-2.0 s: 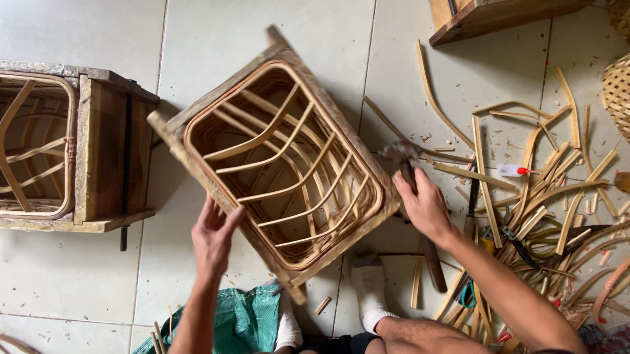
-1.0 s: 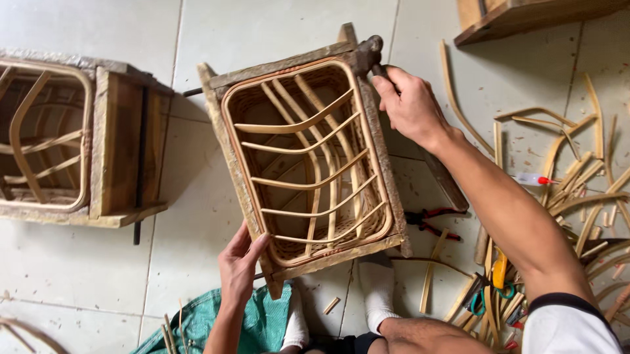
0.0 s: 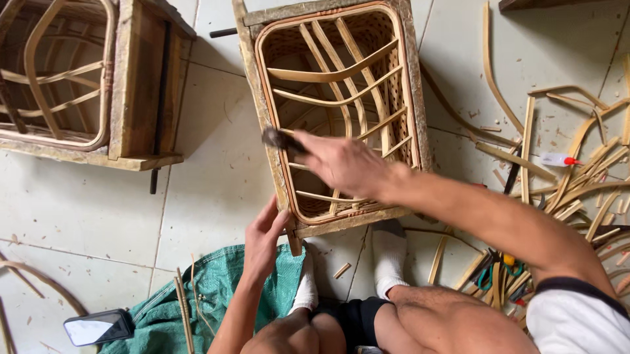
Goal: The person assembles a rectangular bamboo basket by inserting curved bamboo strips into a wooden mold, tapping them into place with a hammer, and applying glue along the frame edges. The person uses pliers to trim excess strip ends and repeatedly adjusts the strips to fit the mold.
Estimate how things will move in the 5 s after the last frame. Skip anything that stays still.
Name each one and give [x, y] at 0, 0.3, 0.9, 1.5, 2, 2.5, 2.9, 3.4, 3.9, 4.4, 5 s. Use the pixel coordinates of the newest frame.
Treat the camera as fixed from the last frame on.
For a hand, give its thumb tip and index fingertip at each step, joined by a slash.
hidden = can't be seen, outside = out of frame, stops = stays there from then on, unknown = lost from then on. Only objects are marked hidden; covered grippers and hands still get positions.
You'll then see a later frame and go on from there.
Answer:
wooden mold with bamboo basket: [335, 116] [328, 122] [320, 120] [317, 120] [306, 133] [311, 132] [320, 127] [322, 128] [329, 122] [338, 122] [340, 119]
dark hammer: [305, 152] [333, 252] [447, 242] [481, 229] [443, 260] [434, 257] stops
red and black pliers: [458, 195] [458, 195] [458, 195] [458, 195] [458, 195] [458, 195] [445, 190] [496, 149] [374, 201] [262, 241] [249, 245]
left hand: [285, 215]/[280, 195] [264, 238]/[269, 227] [313, 246]/[311, 223] [309, 248]/[306, 224] [264, 240]/[256, 219] [267, 232]/[261, 212] [277, 235]/[267, 211] [281, 230]/[272, 210] [289, 231]/[271, 205] [299, 227]/[276, 201] [304, 225]/[281, 202]
right hand: [304, 158]/[293, 132] [332, 272]/[320, 241] [414, 250]/[413, 223] [447, 230]/[445, 223] [426, 260]/[434, 249] [448, 218]/[458, 192] [447, 208]/[460, 185] [483, 157]/[488, 164] [410, 226]/[391, 214] [349, 237]/[341, 219] [353, 233]/[352, 219]

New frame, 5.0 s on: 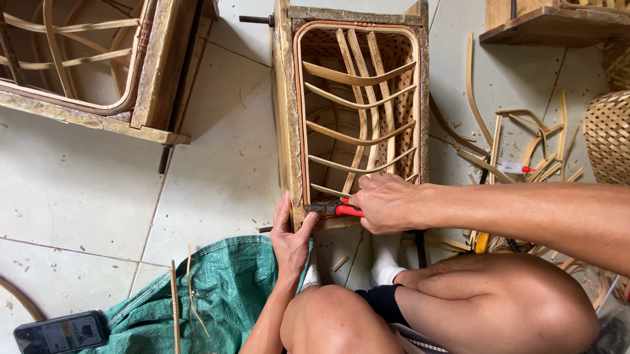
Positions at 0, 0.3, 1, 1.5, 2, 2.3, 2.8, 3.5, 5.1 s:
wooden mold with bamboo basket: [354, 118] [353, 120] [320, 134] [317, 136] [324, 138] [314, 142] [315, 145] [336, 136] [283, 140]
red and black pliers: [340, 208] [347, 206] [430, 212] [433, 190] [456, 147] [432, 87] [412, 84] [354, 51] [426, 183]
small glue bottle with red cap: [515, 168] [515, 168] [515, 168] [515, 168] [515, 168] [515, 168] [515, 168] [515, 168] [511, 187]
left hand: [314, 216]/[290, 194] [311, 214]/[288, 190] [276, 171]/[265, 159] [267, 147]/[256, 143] [262, 157]/[251, 149] [271, 208]/[252, 187] [272, 208]/[252, 188] [286, 179]/[270, 166] [286, 234]/[283, 215]
right hand: [369, 221]/[364, 209] [381, 220]/[368, 206] [437, 226]/[448, 220] [429, 203]/[439, 201] [447, 168]/[458, 160] [430, 111]/[455, 80] [418, 108]/[428, 74] [370, 81]/[368, 38] [506, 172]/[516, 177]

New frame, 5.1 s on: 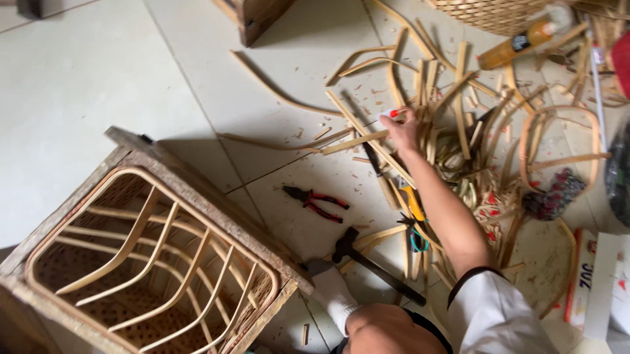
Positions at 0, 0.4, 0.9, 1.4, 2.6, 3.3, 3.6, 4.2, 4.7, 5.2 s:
wooden mold with bamboo basket: [153, 270] [174, 249] [170, 249] [201, 237] [201, 238] [197, 244] [193, 248] [192, 249] [189, 250] [185, 252]
small glue bottle with red cap: [391, 117] [356, 95] [134, 183] [95, 183] [98, 175] [133, 151] [131, 150] [144, 135] [154, 128] [219, 184]
left hand: [233, 331]/[210, 326] [237, 344]/[215, 334] [168, 337]/[127, 339] [81, 231]/[25, 232] [84, 233]/[23, 238] [79, 241]/[23, 241] [72, 244]/[27, 237] [73, 246]/[31, 237] [69, 247]/[25, 238] [62, 251]/[18, 238]
right hand: [376, 107]/[393, 99] [347, 88]/[355, 83] [151, 189]/[127, 171] [115, 181]/[83, 168] [117, 171]/[94, 159] [148, 150]/[130, 138] [146, 143]/[126, 136] [158, 135]/[138, 121] [169, 124]/[152, 115] [220, 191]/[230, 186]

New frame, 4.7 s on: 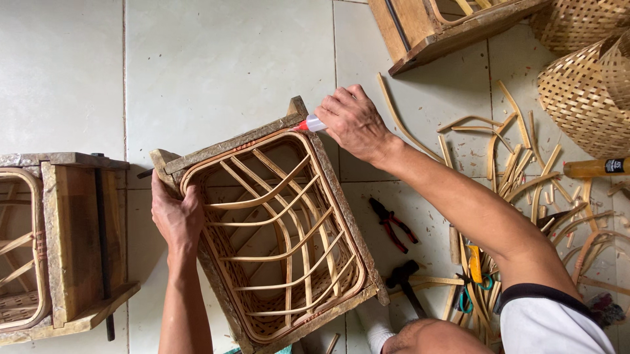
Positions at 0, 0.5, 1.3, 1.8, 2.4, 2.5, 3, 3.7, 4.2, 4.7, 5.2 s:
wooden mold with bamboo basket: [273, 232] [266, 232] [267, 231] [268, 232] [267, 229] [267, 229] [266, 227] [263, 223] [260, 222] [258, 221] [257, 215]
small glue bottle with red cap: [312, 123] [336, 188] [333, 184] [331, 178] [344, 211] [343, 208] [354, 232] [365, 256] [373, 276] [387, 306] [381, 286]
left hand: [189, 187]/[162, 165] [181, 188]/[156, 162] [184, 187]/[158, 160] [184, 187]/[154, 161] [183, 185]/[156, 161] [183, 186]/[153, 162] [183, 182]/[155, 160] [183, 179]/[153, 157] [181, 179]/[154, 158] [188, 182]/[167, 169] [256, 343]/[221, 319]
right hand: [322, 124]/[318, 113] [338, 194]/[337, 193] [333, 186]/[333, 190] [332, 181]/[332, 185] [347, 213]/[345, 217] [346, 211]/[345, 217] [355, 235]/[356, 240] [366, 260]/[373, 268] [375, 281]/[383, 290] [387, 312]/[388, 316] [393, 293]/[383, 270]

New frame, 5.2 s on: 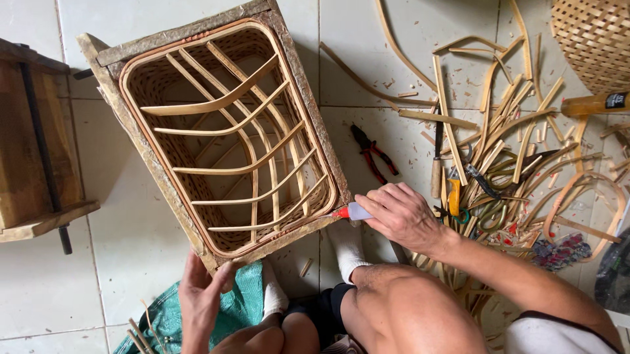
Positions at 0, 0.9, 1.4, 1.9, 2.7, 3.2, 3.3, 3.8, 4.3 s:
wooden mold with bamboo basket: [228, 140] [232, 136] [238, 132] [243, 127] [248, 124] stops
small glue bottle with red cap: [355, 211] [335, 214] [313, 217] [292, 224] [283, 230] [245, 204] [229, 201] [205, 204] [191, 167]
left hand: [227, 266]/[192, 243] [233, 258]/[208, 233] [242, 253]/[213, 228] [245, 249]/[212, 223] [242, 248]/[212, 223] [226, 241]/[209, 218] stops
right hand: [367, 219]/[358, 194] [351, 221]/[338, 200] [331, 224]/[315, 204] [312, 232]/[295, 213] [300, 235]/[289, 220] [263, 186]/[240, 182] [238, 182]/[217, 180] [207, 195]/[187, 189] [186, 157]/[174, 151]

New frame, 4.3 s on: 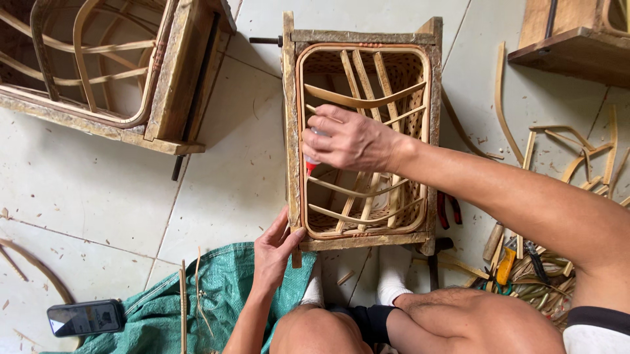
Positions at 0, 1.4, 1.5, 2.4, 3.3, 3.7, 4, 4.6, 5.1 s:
wooden mold with bamboo basket: [362, 141] [362, 153] [363, 153] [359, 159] [352, 163] [345, 167] [338, 167] [327, 167] [320, 167]
small glue bottle with red cap: [313, 159] [307, 97] [308, 89] [347, 48] [360, 57] [372, 64] [400, 66] [420, 68] [436, 97]
left hand: [300, 232]/[290, 205] [302, 238]/[289, 211] [301, 239]/[289, 211] [300, 240]/[288, 213] [295, 243]/[283, 217] [291, 246]/[279, 220] [283, 250]/[274, 224] [274, 249]/[267, 225] [270, 246]/[265, 222]
right hand: [313, 150]/[307, 141] [307, 77]/[306, 76] [307, 71]/[310, 70] [360, 46]/[359, 33] [376, 50]/[377, 45] [386, 63]/[390, 57] [412, 71]/[416, 59] [431, 65]/[435, 58] [428, 113]/[436, 106]

